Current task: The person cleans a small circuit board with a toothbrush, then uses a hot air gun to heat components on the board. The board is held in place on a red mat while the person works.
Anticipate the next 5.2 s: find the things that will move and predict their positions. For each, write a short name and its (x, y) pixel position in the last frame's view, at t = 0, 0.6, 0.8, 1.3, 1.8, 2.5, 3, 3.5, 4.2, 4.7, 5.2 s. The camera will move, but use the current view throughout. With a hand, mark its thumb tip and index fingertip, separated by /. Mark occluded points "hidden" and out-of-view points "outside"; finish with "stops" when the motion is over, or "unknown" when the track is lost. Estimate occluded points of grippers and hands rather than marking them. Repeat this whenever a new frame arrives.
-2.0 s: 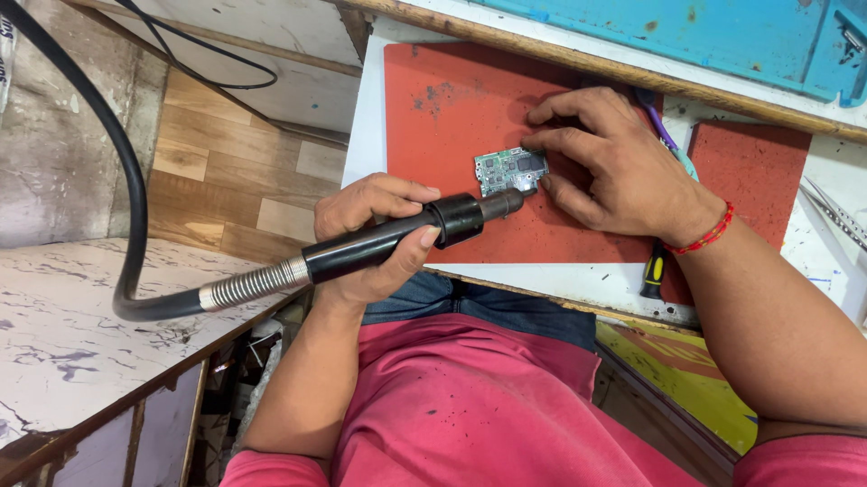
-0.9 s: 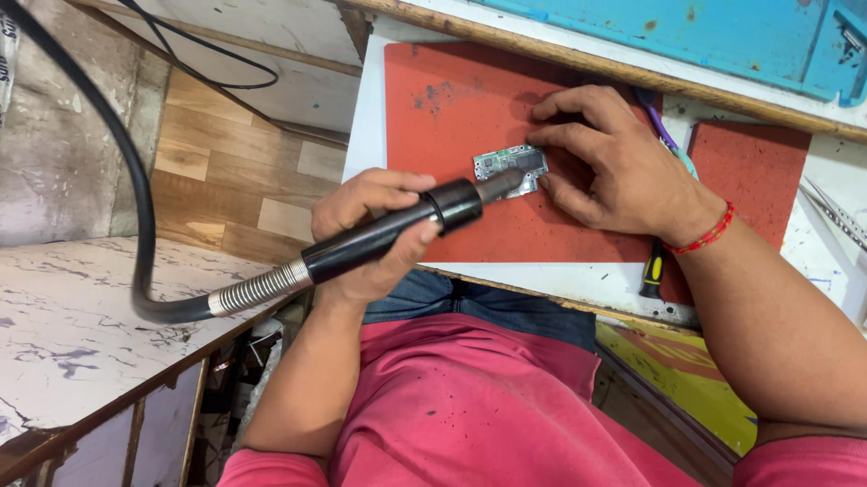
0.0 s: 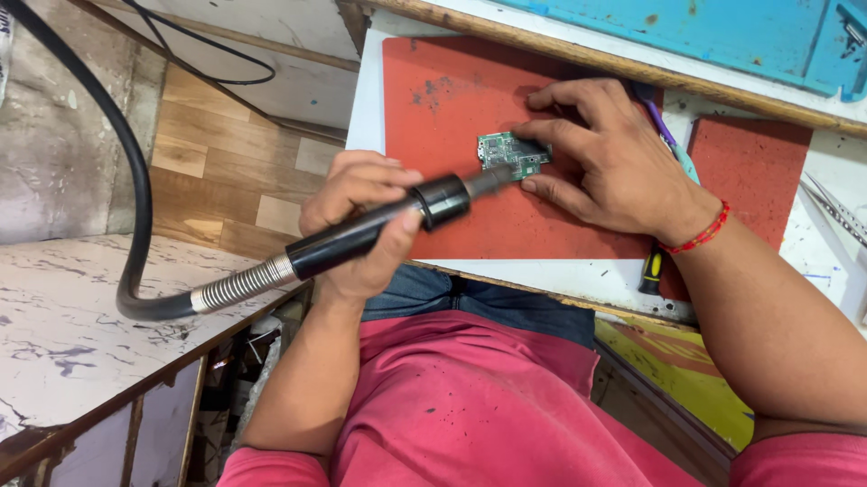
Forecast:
black hot air gun: (373, 231) (372, 229) (352, 217) (374, 236) (381, 231) (377, 224) (380, 227) (384, 226) (378, 233) (365, 233) (353, 229)
left hand: (414, 205)/(393, 190) (408, 203)/(387, 190) (397, 194)/(379, 185) (413, 207)/(394, 193) (419, 205)/(396, 187) (420, 203)/(396, 185) (424, 203)/(398, 186) (426, 202)/(403, 186) (416, 203)/(394, 190) (404, 203)/(386, 194) (390, 193)/(373, 186)
right hand: (532, 189)/(522, 129) (542, 178)/(532, 120) (542, 176)/(536, 118) (546, 182)/(533, 124) (546, 185)/(532, 126) (546, 169)/(533, 123) (552, 176)/(533, 134) (551, 175)/(536, 132) (548, 173)/(535, 134) (523, 199)/(514, 134) (529, 179)/(527, 119)

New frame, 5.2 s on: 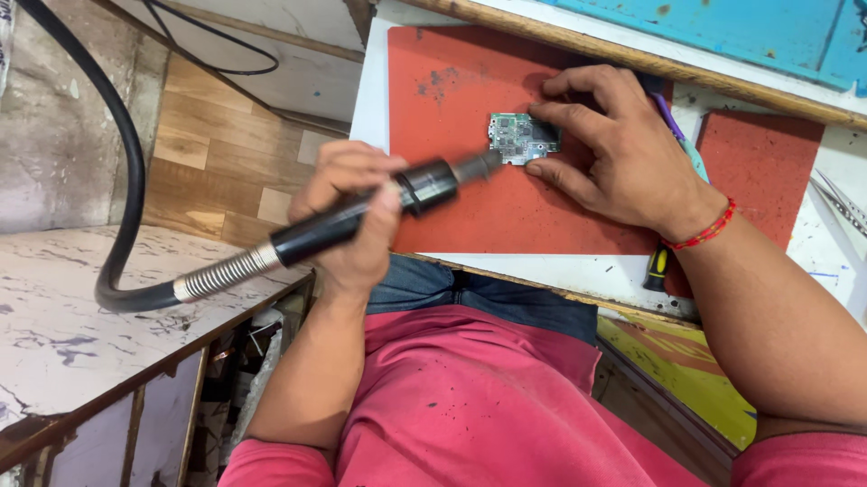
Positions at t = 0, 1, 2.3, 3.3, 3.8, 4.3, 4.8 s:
black hot air gun: (358, 221) (351, 202) (342, 207) (351, 225) (346, 220) (346, 219) (353, 219)
right hand: (536, 171)/(534, 110) (552, 169)/(541, 107) (563, 155)/(544, 111) (563, 154)/(544, 111) (560, 159)/(542, 115) (560, 171)/(538, 124) (556, 165)/(539, 119)

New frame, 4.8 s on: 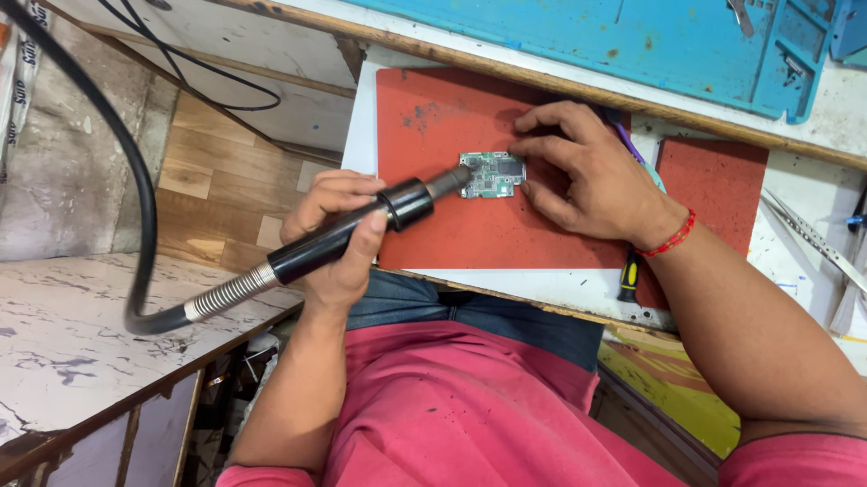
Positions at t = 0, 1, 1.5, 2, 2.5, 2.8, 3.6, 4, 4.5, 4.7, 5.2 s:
black hot air gun: (343, 239) (357, 249) (361, 248) (372, 238) (359, 240) (354, 236) (352, 232) (345, 234) (353, 241) (343, 238) (358, 247)
white cable: hidden (719, 214) (719, 214) (719, 214) (756, 359) (814, 356) hidden hidden hidden hidden hidden
left hand: (386, 222)/(370, 208) (397, 224)/(378, 207) (402, 225)/(383, 209) (410, 225)/(392, 209) (395, 219)/(380, 208) (397, 215)/(380, 204) (390, 214)/(374, 203) (393, 217)/(375, 206) (396, 224)/(376, 210) stops
right hand: (532, 189)/(515, 148) (532, 189)/(512, 148) (533, 191)/(513, 150) (537, 188)/(526, 146) (825, 238)/(819, 237) (555, 223)/(562, 164) (533, 195)/(511, 151) (533, 196)/(511, 153) (531, 192)/(513, 148) (526, 191)/(515, 148) (532, 185)/(518, 147)

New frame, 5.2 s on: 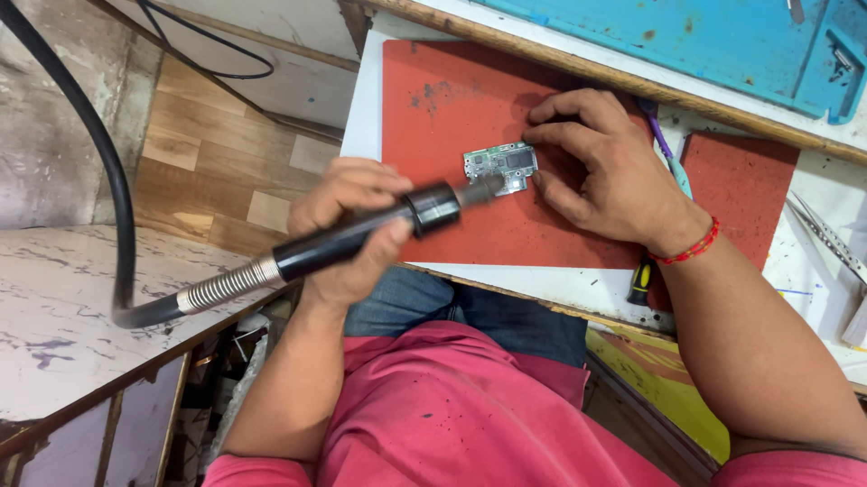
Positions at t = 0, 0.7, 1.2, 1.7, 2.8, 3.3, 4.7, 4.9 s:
black hot air gun: (358, 239) (346, 224) (354, 241) (361, 228) (363, 236) (347, 237) (354, 244) (338, 239)
small green circuit board: (500, 168) (499, 166) (498, 163) (501, 168) (500, 171) (503, 171) (512, 158) (516, 157)

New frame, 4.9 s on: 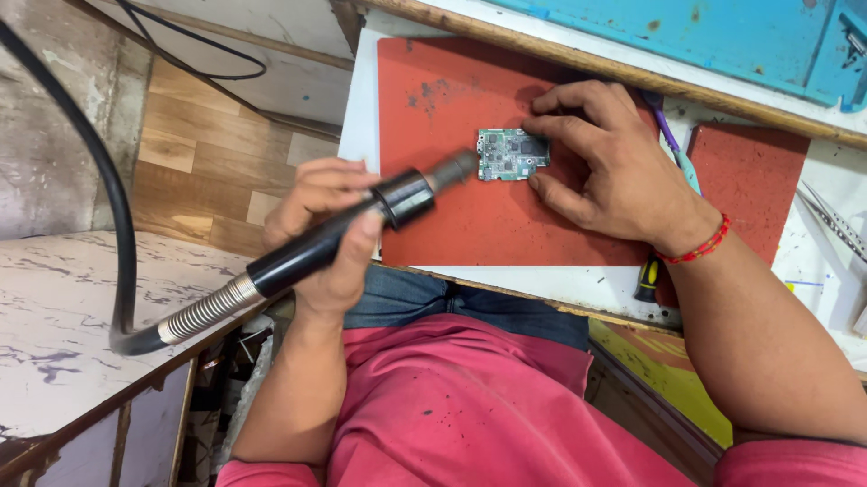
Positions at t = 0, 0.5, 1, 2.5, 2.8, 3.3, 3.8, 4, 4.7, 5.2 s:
black hot air gun: (333, 243) (350, 253) (337, 245) (336, 240) (371, 234) (350, 248) (347, 236) (354, 242) (336, 241) (344, 252)
left hand: (382, 218)/(362, 206) (386, 220)/(365, 205) (374, 210)/(358, 199) (384, 211)/(364, 200) (424, 215)/(390, 199) (396, 220)/(374, 214) (386, 204)/(366, 202) (393, 210)/(371, 207) (378, 214)/(361, 205) (382, 216)/(365, 205)

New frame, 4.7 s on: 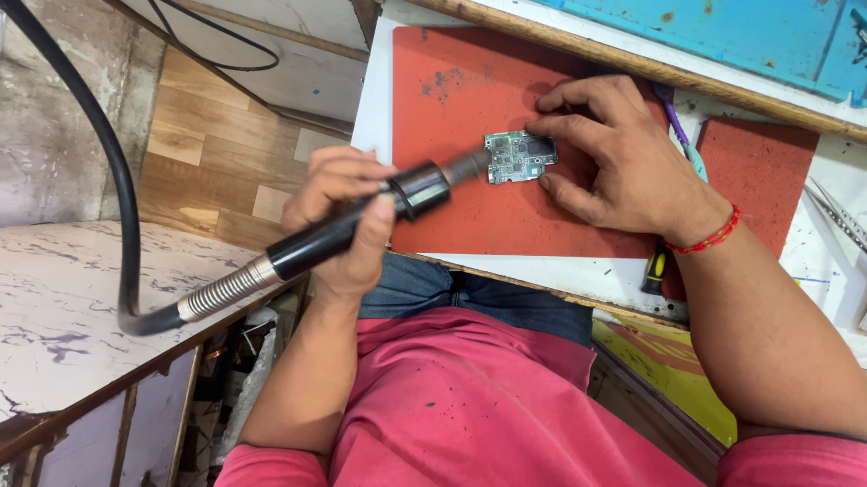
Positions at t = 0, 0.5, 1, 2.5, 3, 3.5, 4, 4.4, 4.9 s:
black hot air gun: (349, 230) (357, 241) (360, 233) (364, 228) (363, 226) (376, 244) (377, 241) (384, 238) (371, 237)
small green circuit board: (520, 156) (520, 155) (514, 164) (507, 168) stops
left hand: (392, 204)/(374, 196) (396, 206)/(379, 195) (399, 200)/(381, 191) (413, 205)/(390, 190) (416, 212)/(393, 198) (427, 224)/(402, 209) (425, 224)/(400, 208) (436, 222)/(408, 204) (422, 219)/(396, 205)

